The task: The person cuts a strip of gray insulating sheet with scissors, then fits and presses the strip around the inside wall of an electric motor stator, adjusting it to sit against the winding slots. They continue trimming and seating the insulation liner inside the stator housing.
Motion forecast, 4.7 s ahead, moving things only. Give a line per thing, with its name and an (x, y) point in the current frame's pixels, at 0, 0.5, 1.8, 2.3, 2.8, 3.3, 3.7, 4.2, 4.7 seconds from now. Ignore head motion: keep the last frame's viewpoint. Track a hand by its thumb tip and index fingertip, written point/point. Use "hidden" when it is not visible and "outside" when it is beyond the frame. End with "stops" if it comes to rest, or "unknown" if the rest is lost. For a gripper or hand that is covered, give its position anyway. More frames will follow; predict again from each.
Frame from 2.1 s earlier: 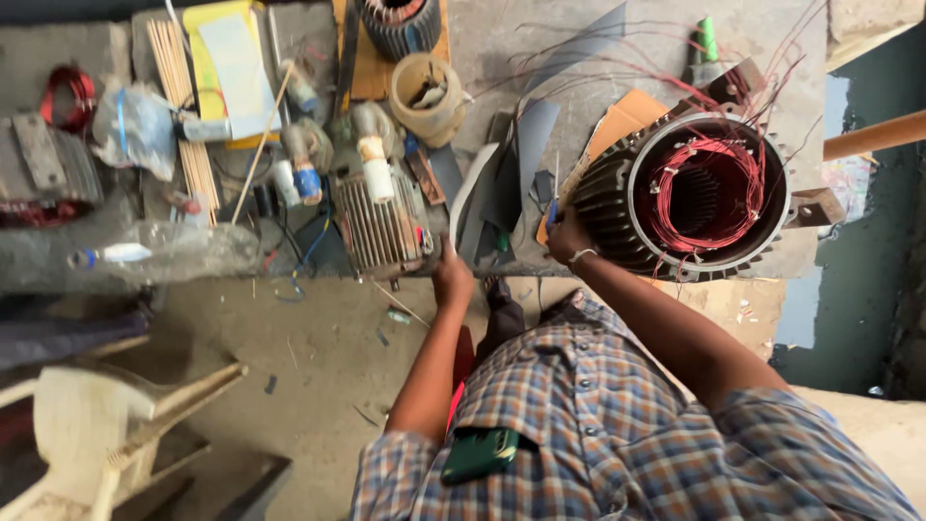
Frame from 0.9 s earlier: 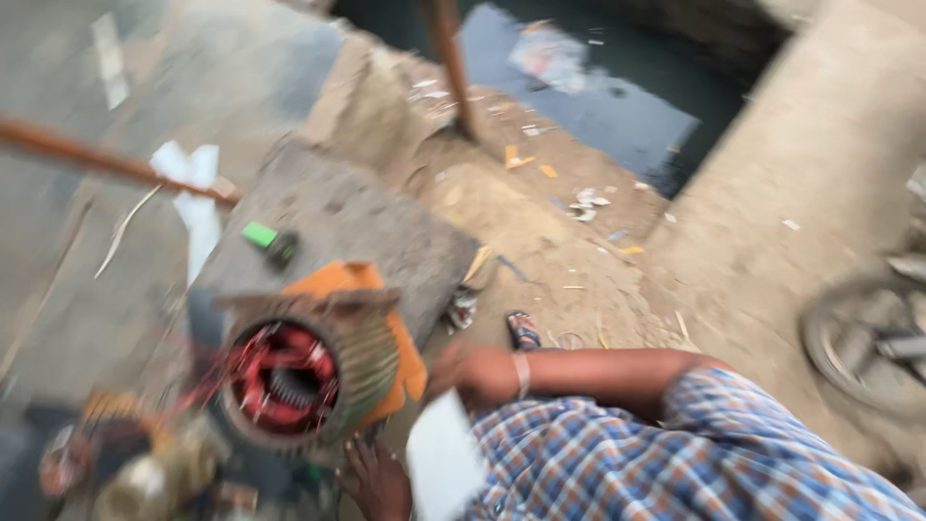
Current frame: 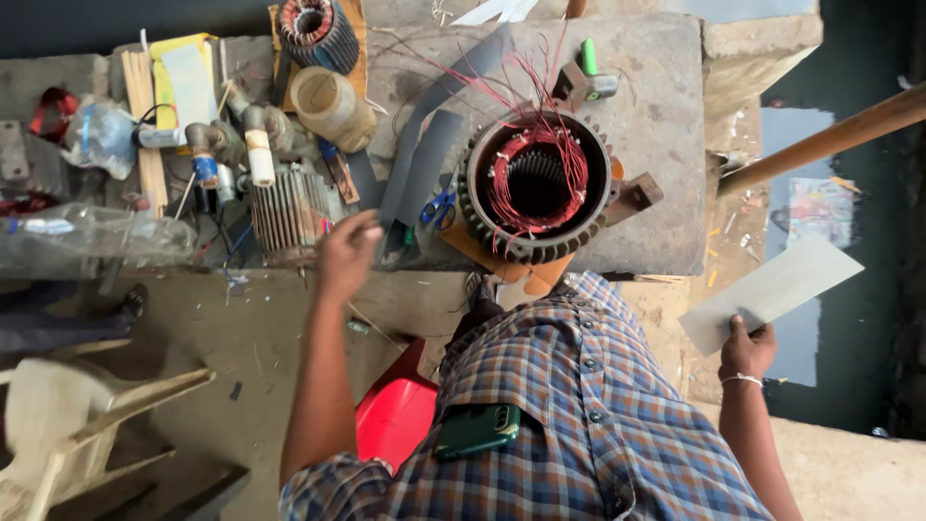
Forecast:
white insulating paper strip: (773, 294) (699, 323) (851, 91) (773, 349) (863, 343) (665, 117) (566, 118) (564, 124) (553, 107)
left hand: (378, 230)/(374, 213) (538, 130)/(531, 120) (241, 302)/(258, 310) (611, 276)/(618, 243) (512, 242)/(503, 232) (508, 235)/(522, 221) (495, 257)/(511, 240) (533, 158)/(549, 126) (521, 97)/(516, 105)
right hand: (735, 297)/(745, 292) (667, 329)/(675, 327) (846, 52)/(846, 90) (778, 311)/(752, 329) (847, 349)/(862, 331) (650, 185)/(672, 168) (609, 170)/(613, 159) (584, 167)/(595, 144) (585, 108)/(582, 109)

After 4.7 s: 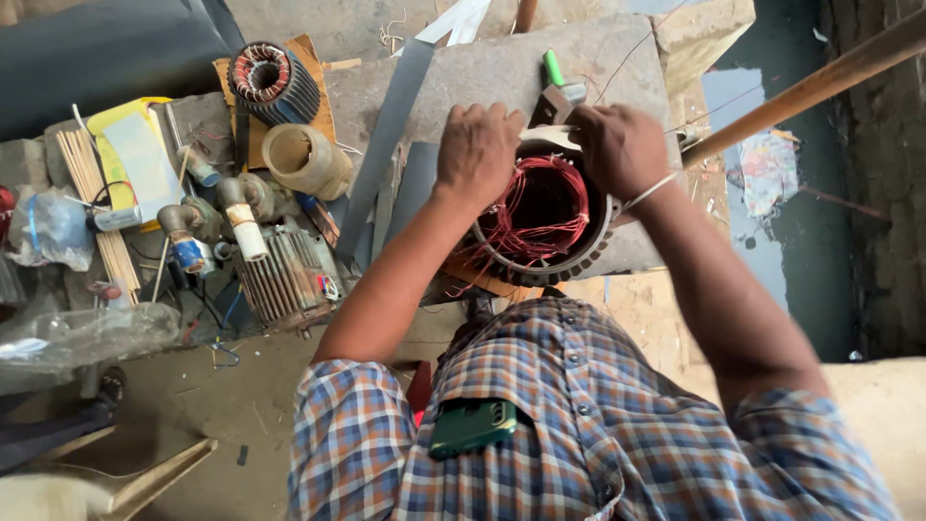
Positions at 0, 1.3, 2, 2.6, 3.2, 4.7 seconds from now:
white insulating paper strip: (547, 136) (544, 159) (564, 178) (563, 175) (529, 162) (564, 122)
left hand: (512, 131)/(507, 138) (513, 158)/(513, 160) (544, 158)/(551, 163) (543, 150)/(545, 157) (510, 151)/(510, 157) (493, 207)/(526, 189)
right hand: (581, 134)/(577, 136) (567, 163)/(561, 165) (591, 188)/(586, 186) (586, 203)/(589, 203) (547, 168)/(545, 166) (587, 107)/(571, 104)

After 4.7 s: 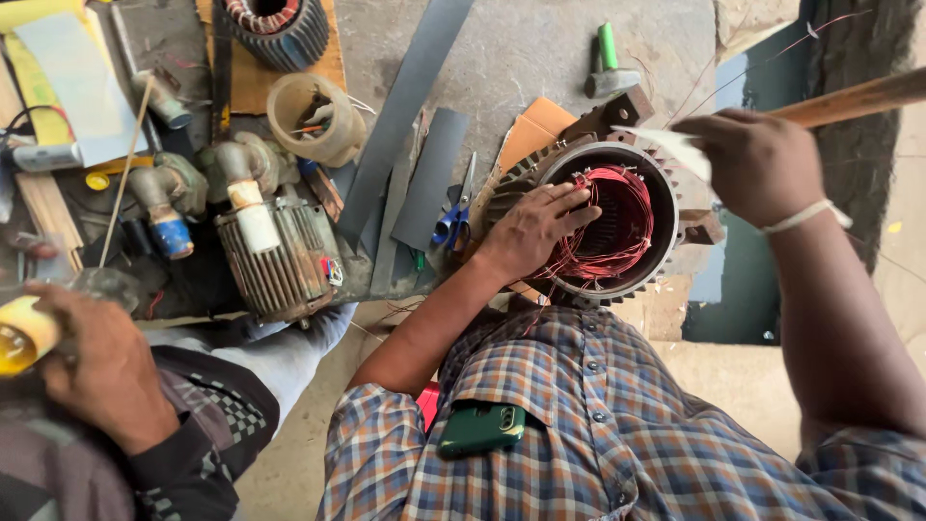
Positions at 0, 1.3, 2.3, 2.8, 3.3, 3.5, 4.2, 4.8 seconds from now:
white insulating paper strip: (668, 146) (571, 168) (571, 169) (639, 175) (615, 167) (631, 178) (637, 189) (625, 177)
left hand: (555, 220)/(599, 208) (554, 237)/(574, 227) (555, 227)/(578, 221) (584, 146)/(579, 145) (591, 155)/(587, 162) (608, 160)/(609, 165) (609, 163)/(612, 171) (606, 157)/(597, 166)
right hand: (702, 136)/(683, 127) (617, 158)/(613, 167) (620, 162)/(613, 162) (601, 152)/(603, 150) (627, 173)/(624, 163) (648, 189)/(645, 181) (651, 201)/(649, 173) (639, 185)/(632, 169)

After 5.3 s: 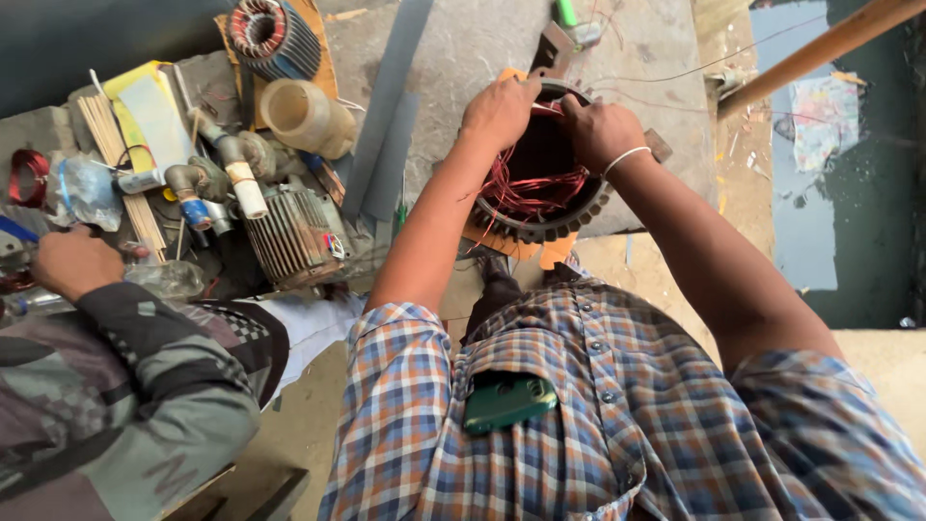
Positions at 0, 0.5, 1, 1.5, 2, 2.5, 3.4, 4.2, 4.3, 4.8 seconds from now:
long gray insulating strip: (388, 101) (388, 101) (388, 101) (388, 101) (383, 98) (344, 124) (192, 235) (309, 340) (294, 362) (287, 354)
left hand: (531, 86)/(532, 87) (502, 101)/(515, 77) (340, 223)/(337, 208) (379, 180)/(339, 158) (355, 164)/(353, 153) (325, 147)/(311, 125) (173, 248)/(105, 245) (307, 321)/(287, 303) (296, 348)/(267, 343) (292, 332)/(274, 331)
right hand: (560, 119)/(568, 104) (570, 135)/(579, 105) (640, 166)/(642, 156) (643, 213)/(658, 207) (659, 251)/(671, 247) (650, 213)/(652, 206) (385, 275)/(383, 242) (368, 170)/(390, 214) (352, 148)/(368, 193) (271, 218)/(279, 235)

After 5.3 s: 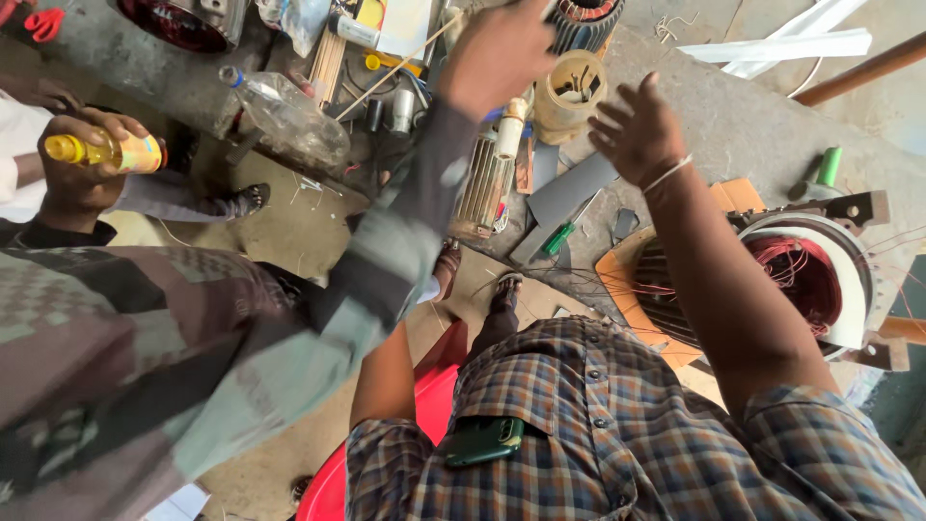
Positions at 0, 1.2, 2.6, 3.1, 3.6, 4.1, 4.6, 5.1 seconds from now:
long gray insulating strip: hidden hidden (559, 218) (488, 193) (488, 193) (389, 266) (376, 303) (398, 288)
blue-handled scissors: hidden (686, 57) (716, 350) (625, 283) (597, 252) (571, 196) (478, 166) (479, 169)
left hand: (523, 57)/(514, 67) (455, 298)/(450, 288) (627, 237)/(620, 215) (534, 201)/(544, 183) (528, 194)/(522, 157) (411, 255)/(426, 251) (401, 291)/(413, 295) (424, 284)/(436, 284)
right hand: (658, 64)/(612, 81) (652, 60)/(655, 50) (661, 373)/(650, 316) (614, 301)/(593, 275) (590, 280)/(577, 270) (568, 197)/(574, 189) (479, 179)/(489, 158) (474, 190)/(478, 161)

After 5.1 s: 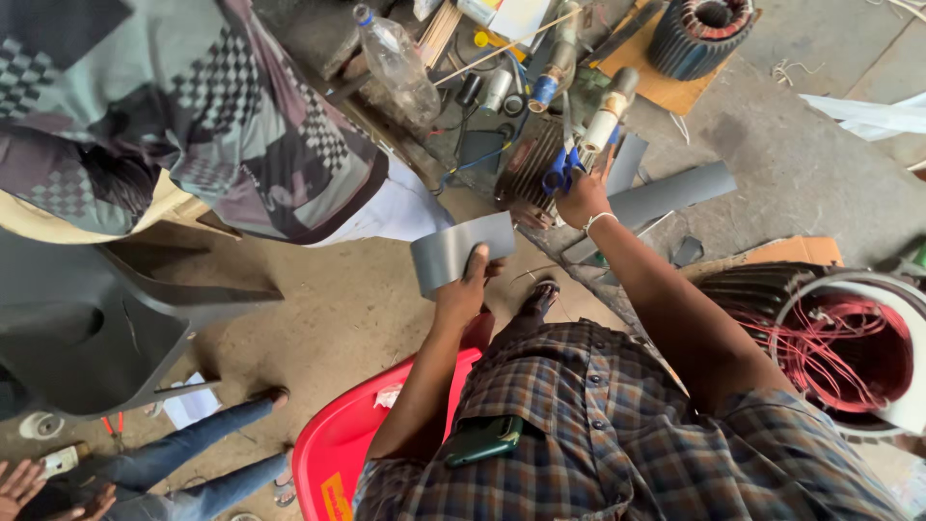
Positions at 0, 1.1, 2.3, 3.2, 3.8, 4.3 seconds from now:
long gray insulating strip: (460, 249) outside outside (910, 387) (902, 379) (904, 346)
left hand: (484, 252)/(495, 256) outside outside (916, 322)/(918, 326) (872, 324)/(864, 325) (880, 312)/(867, 313)
right hand: (553, 179)/(566, 152) outside outside (890, 432)/(902, 438) (871, 413)/(906, 414) (898, 376)/(909, 364)

